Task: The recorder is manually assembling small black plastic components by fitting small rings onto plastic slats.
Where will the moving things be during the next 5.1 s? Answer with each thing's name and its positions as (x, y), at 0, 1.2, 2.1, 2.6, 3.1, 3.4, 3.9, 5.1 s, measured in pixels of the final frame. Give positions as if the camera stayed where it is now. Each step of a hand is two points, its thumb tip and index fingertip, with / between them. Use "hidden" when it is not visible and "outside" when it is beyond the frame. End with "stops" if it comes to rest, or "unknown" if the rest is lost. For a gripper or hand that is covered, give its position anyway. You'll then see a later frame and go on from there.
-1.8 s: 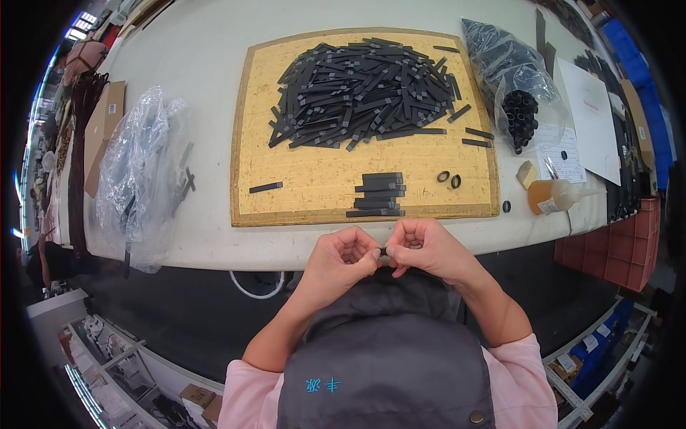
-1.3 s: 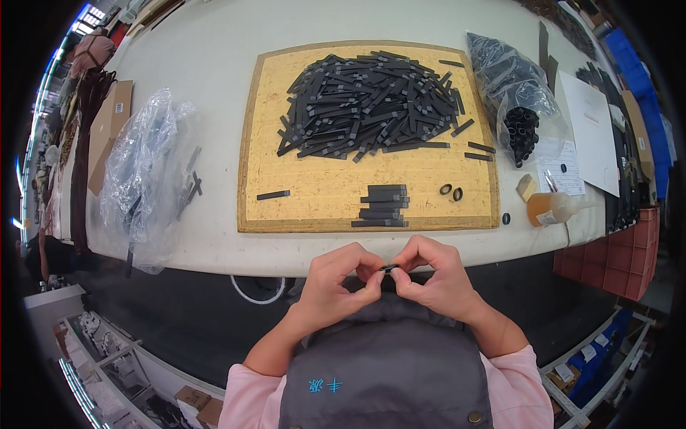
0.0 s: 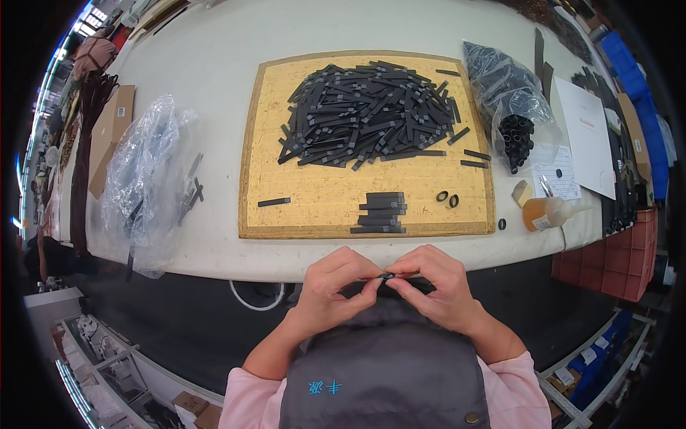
black plastic strip (ring piece): (386, 277) (386, 281) (386, 277) (384, 276) (381, 272) (381, 278) (374, 266) (381, 261)
left hand: (373, 282)/(376, 274) (370, 285)/(380, 274) (378, 281)/(384, 269) (378, 282)/(384, 271) (371, 277)/(376, 264) (374, 282)/(377, 272) (365, 271)/(367, 259) (376, 261)/(375, 256)
right hand: (393, 283)/(394, 271) (393, 286)/(397, 280) (391, 278)/(397, 279) (383, 274)/(383, 280) (389, 272)/(382, 270) (384, 277)/(385, 277) (380, 263)/(379, 266) (386, 259)/(389, 261)

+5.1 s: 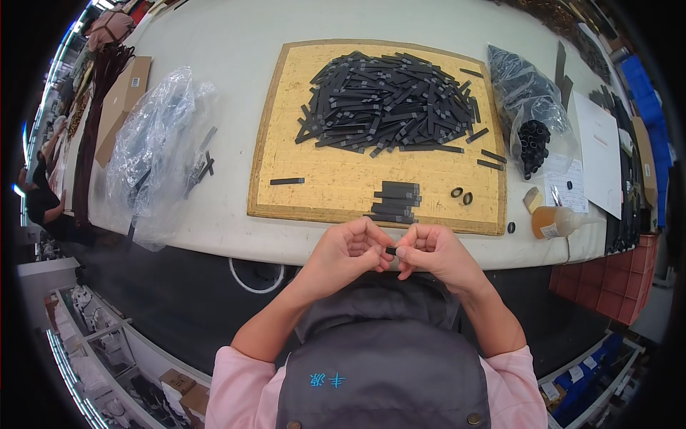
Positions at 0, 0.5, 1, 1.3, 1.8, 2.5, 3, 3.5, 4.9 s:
black plastic strip (ring piece): (391, 251) (391, 250) (389, 249) (388, 248) (390, 242) (393, 235) (389, 230) (395, 226) (388, 222)
left hand: (387, 250)/(386, 245) (387, 254)/(387, 245) (387, 253)/(381, 247) (385, 246)/(382, 242) (383, 244)/(393, 229) (383, 245)/(384, 235) (383, 233)/(383, 228) (390, 227)/(392, 225) (375, 222)/(384, 222)
right hand: (397, 249)/(399, 251) (398, 248)/(398, 249) (395, 249)/(396, 249) (391, 247)/(394, 248) (398, 245)/(396, 238) (401, 244)/(404, 234) (393, 234)/(398, 233) (399, 236)/(402, 231) (396, 234)/(399, 219)

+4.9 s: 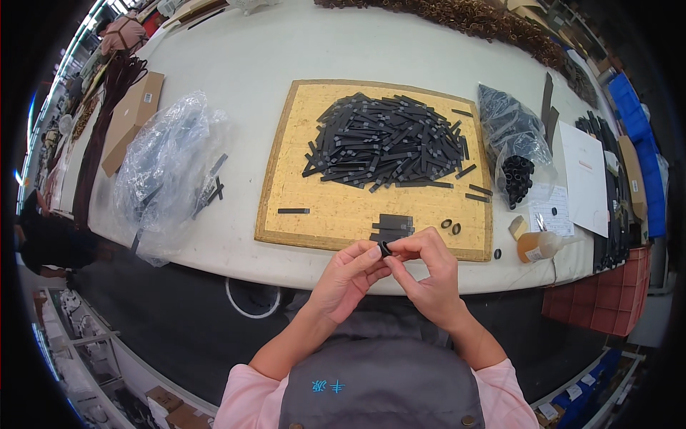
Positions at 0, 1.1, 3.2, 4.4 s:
black plastic strip (ring piece): (385, 249) (390, 254) hidden (466, 213)
left hand: (374, 248)/(382, 249) (385, 260)/(384, 255) (391, 279)/(391, 263) (375, 228)/(378, 220)
right hand: (392, 259)/(395, 245) (395, 260)/(397, 252) (393, 263)/(392, 274) (408, 229)/(411, 224)

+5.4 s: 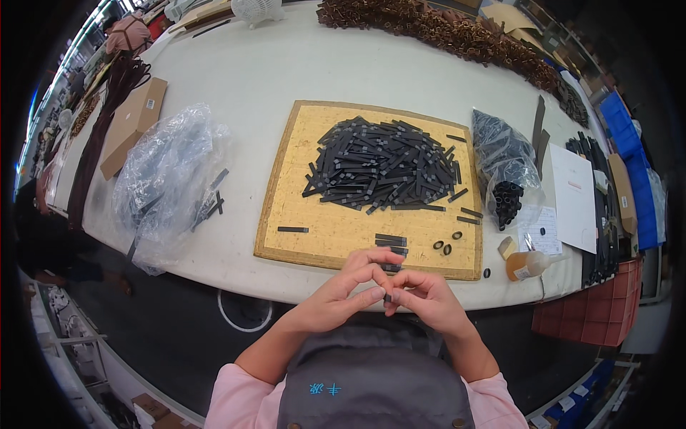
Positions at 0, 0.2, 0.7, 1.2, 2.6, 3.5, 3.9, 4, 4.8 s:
black plastic strip (ring piece): (388, 298) (385, 293) (387, 288) (395, 300) (381, 303) (381, 303) (382, 305) (382, 304) (386, 312)
left hand: (383, 291)/(386, 293) (379, 290)/(383, 284) (376, 295)/(376, 288) (385, 305)/(386, 303) (375, 306)/(372, 307) (375, 306)/(371, 308) (375, 309)/(372, 309) (375, 311)/(373, 309) (369, 323)/(377, 313)
right hand: (393, 294)/(380, 294) (388, 299)/(380, 280) (390, 299)/(387, 283) (411, 295)/(397, 295) (384, 304)/(387, 308) (382, 304)/(386, 307) (382, 307)/(386, 310) (382, 310)/(388, 311) (389, 324)/(391, 314)

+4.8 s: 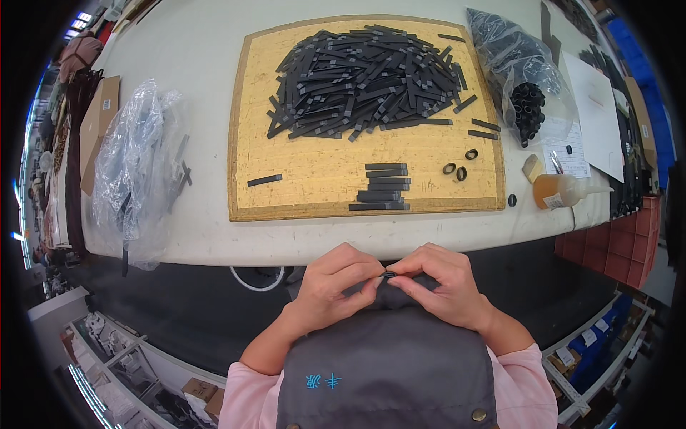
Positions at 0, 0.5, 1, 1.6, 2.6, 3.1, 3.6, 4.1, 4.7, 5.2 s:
black plastic strip (ring piece): (387, 273) (386, 275) (381, 268) (385, 272) (385, 246) (382, 235) (375, 232) (379, 226) (409, 221) (415, 245)
left hand: (373, 281)/(380, 270) (370, 281)/(380, 268) (368, 273)/(372, 265) (380, 281)/(379, 267) (376, 250)/(383, 235) (375, 248)/(376, 240) (372, 239)/(371, 237) (373, 237)/(374, 234) (404, 237)/(399, 229) (413, 255)/(416, 232)
right hand: (397, 281)/(397, 269) (395, 282)/(397, 273) (385, 280)/(394, 273) (386, 270)/(385, 273) (389, 260)/(393, 248) (386, 242)/(390, 237) (378, 233)/(385, 235) (389, 235)/(388, 227) (416, 221)/(412, 221) (424, 239)/(409, 243)

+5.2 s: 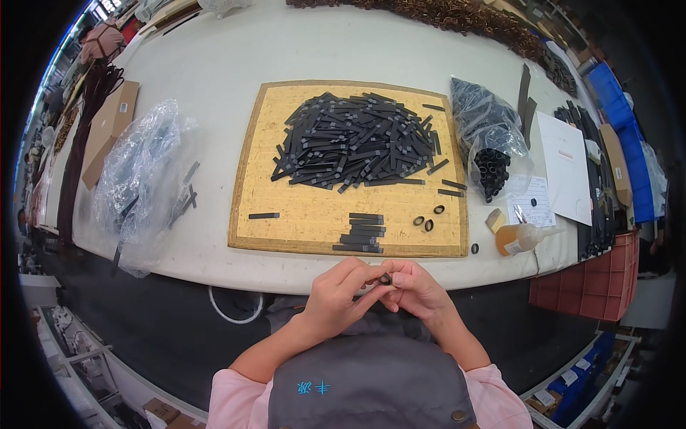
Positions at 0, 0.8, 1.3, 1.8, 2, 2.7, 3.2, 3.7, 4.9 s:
black plastic strip (ring piece): (386, 279) (437, 223) stops
black plastic strip: (367, 216) (367, 216) (365, 215) (364, 252) (352, 258) (360, 272) (367, 271) (364, 286) (348, 275)
left hand: (384, 288)/(386, 267) (320, 232)/(319, 222) (361, 236)/(361, 223) (350, 246)/(360, 235) (356, 258)/(364, 249) (353, 279)/(357, 272) (353, 280)/(353, 271) (360, 285)/(358, 287) (340, 286)/(335, 285)
right hand: (393, 274)/(381, 278) (439, 219)/(446, 217) (377, 217)/(382, 212) (375, 254)/(378, 244) (376, 253)/(376, 246) (371, 278)/(361, 262) (369, 277)/(372, 266) (381, 283)/(370, 280) (381, 282)/(381, 283)

